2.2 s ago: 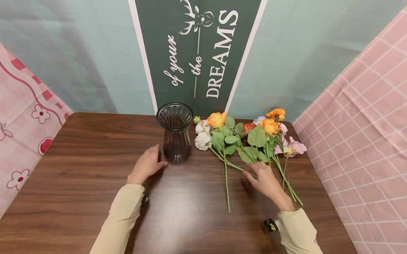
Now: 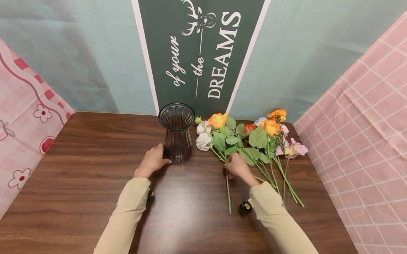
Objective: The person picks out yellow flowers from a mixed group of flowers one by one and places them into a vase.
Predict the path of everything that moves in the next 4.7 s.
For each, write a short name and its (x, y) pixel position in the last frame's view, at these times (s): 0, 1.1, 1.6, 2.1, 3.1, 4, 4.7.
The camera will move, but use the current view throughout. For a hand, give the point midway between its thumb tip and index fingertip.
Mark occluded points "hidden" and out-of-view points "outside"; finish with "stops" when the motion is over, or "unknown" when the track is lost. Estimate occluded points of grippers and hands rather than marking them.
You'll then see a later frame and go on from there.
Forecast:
yellow-orange rose with long leafy stem: (225, 148) (228, 146) (232, 144) (238, 140) (253, 121) (262, 92) (251, 81)
right hand: (231, 167) (232, 170) (233, 168) (233, 162) (243, 137) (248, 105) (229, 96)

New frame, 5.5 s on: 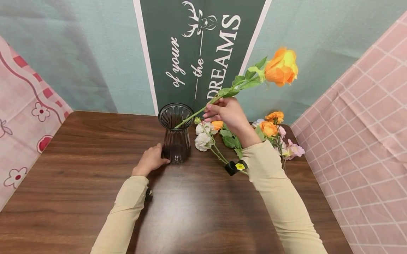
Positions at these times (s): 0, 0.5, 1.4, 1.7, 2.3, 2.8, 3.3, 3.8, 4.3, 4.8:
yellow-orange rose with long leafy stem: (234, 88) (227, 92) (208, 101) (193, 105) stops
right hand: (210, 105) (204, 109) (199, 113) (202, 120) (211, 124) (224, 131) (239, 140) (257, 148) (275, 154) (293, 159)

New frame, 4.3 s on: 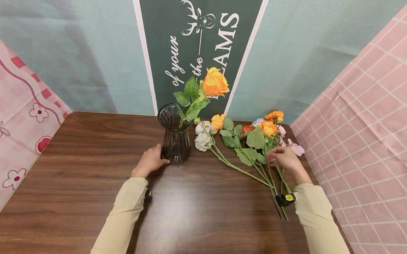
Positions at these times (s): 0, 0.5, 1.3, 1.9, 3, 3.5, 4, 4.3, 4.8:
orange-yellow carnation with thin stem: (280, 141) (280, 141) (280, 141) (281, 146) (285, 141) (286, 140) (281, 140) (274, 138) (266, 136)
right hand: (274, 155) (293, 159) (292, 162) (290, 160) (293, 157) (291, 157) (282, 157) (274, 157) (262, 153)

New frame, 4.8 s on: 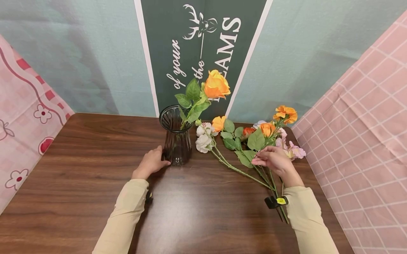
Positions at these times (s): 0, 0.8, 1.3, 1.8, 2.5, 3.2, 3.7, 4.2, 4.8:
orange-yellow carnation with thin stem: (267, 143) (260, 140) (259, 138) (260, 136) (262, 130) (264, 117) (265, 107) (259, 102) (248, 101)
right hand: (263, 155) (256, 148) (253, 144) (254, 141) (257, 134) (260, 120) (259, 108) (246, 106) (228, 108)

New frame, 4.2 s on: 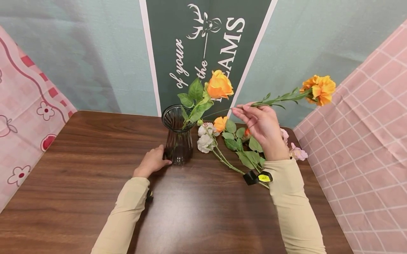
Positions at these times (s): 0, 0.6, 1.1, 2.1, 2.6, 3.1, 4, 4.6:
orange-yellow carnation with thin stem: (262, 103) (251, 102) (242, 101) (229, 105) (231, 106) (229, 105) (217, 109) (217, 110)
right hand: (249, 106) (231, 108) (221, 109) (208, 116) (216, 115) (213, 115) (205, 121) (212, 124)

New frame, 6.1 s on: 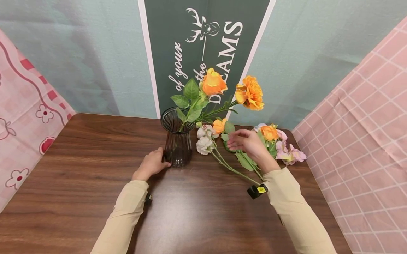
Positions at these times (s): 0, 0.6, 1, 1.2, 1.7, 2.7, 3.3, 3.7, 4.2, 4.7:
right hand: (235, 137) (244, 143) (250, 150) (252, 152) (253, 155) (254, 160) (256, 162) stops

